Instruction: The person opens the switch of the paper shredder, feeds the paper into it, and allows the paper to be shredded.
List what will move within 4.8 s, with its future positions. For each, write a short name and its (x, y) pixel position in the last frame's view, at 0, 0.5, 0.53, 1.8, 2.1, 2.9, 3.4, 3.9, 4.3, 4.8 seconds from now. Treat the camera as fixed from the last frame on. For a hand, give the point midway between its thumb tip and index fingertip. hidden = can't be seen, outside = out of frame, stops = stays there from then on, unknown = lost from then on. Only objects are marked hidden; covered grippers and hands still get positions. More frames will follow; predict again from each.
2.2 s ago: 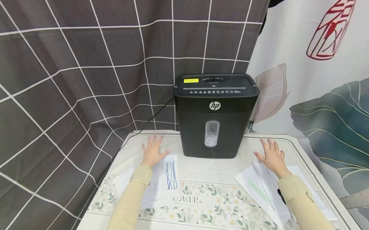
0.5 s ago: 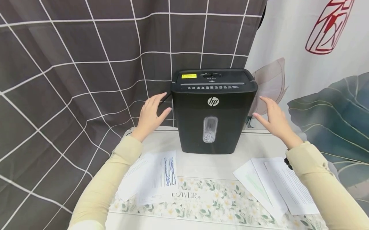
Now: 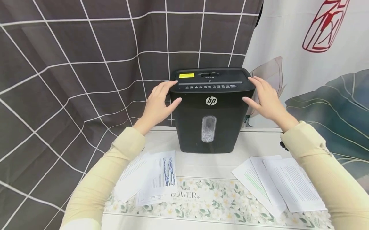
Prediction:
left hand: (181, 89) (194, 77) (194, 76) (212, 67) (211, 67) (209, 68) (209, 71) stops
right hand: (250, 88) (237, 76) (237, 76) (234, 78) stops

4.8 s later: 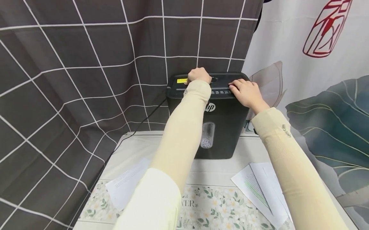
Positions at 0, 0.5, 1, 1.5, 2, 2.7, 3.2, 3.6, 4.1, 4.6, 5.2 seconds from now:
left hand: (206, 75) (203, 76) (201, 77) (206, 77) (207, 82) (198, 88) (191, 94) (178, 105) (162, 132) (139, 154) (127, 175)

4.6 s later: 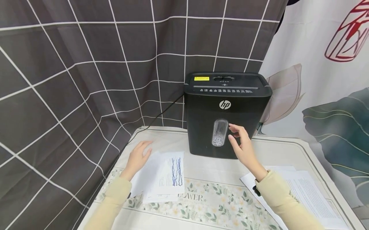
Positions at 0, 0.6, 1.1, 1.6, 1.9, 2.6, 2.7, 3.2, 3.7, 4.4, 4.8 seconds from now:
white sheet with printed text: (144, 176) (144, 176) (147, 172) (147, 171) (147, 172) (147, 175) (148, 176) (150, 177) (159, 180) (169, 179) (175, 177)
left hand: (154, 145) (141, 165) (141, 170) (142, 174) (140, 172) (135, 172) (134, 172) (133, 175) (143, 174) (155, 174) (156, 170)
right hand: (232, 131) (228, 142) (226, 149) (221, 156) (214, 161) (194, 166) (192, 166) (190, 170) (184, 172) (182, 175) (188, 172)

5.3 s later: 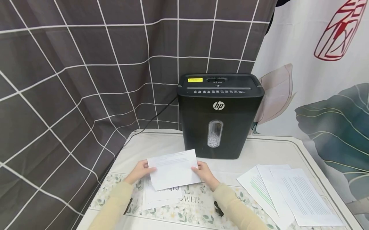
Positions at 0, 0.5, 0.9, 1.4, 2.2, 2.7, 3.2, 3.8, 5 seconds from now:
white sheet with printed text: (174, 170) (187, 157) (193, 157) (197, 153) (200, 140) (205, 128) (215, 103) (221, 78) (221, 73)
left hand: (157, 166) (168, 165) (173, 167) (176, 164) (179, 143) (181, 131) (187, 106) (190, 81) (194, 74)
right hand: (193, 166) (208, 158) (214, 155) (218, 153) (224, 140) (230, 129) (244, 107) (251, 82) (250, 76)

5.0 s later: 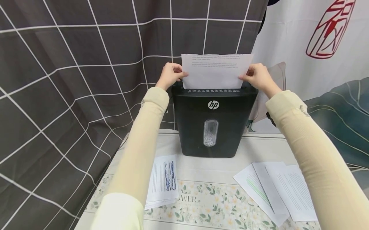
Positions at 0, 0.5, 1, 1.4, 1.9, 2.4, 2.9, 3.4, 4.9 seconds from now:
white sheet with printed text: (214, 72) (216, 74) (216, 77) (214, 79) (214, 84) (214, 88) hidden hidden hidden
left hand: (189, 74) (191, 78) (190, 83) (193, 81) (196, 81) (197, 82) (193, 82) (174, 85) (173, 142)
right hand: (243, 75) (246, 79) (244, 82) (242, 79) (240, 78) (238, 78) (233, 79) (223, 88) (201, 147)

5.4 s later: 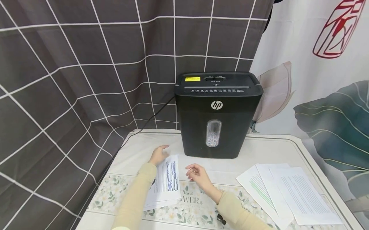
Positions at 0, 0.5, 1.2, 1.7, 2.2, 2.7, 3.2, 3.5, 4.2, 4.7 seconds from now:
white sheet with blue scribbles: (165, 178) (165, 179) (164, 178) (165, 176) (169, 174) (175, 170) (184, 167) (189, 165) (198, 151) (208, 132)
left hand: (170, 151) (168, 162) (165, 162) (159, 163) (158, 166) (162, 165) (170, 162) (173, 162) (180, 151) (186, 134)
right hand: (190, 173) (185, 185) (188, 186) (191, 184) (198, 181) (199, 170) (204, 167) (209, 165) (221, 149) (233, 130)

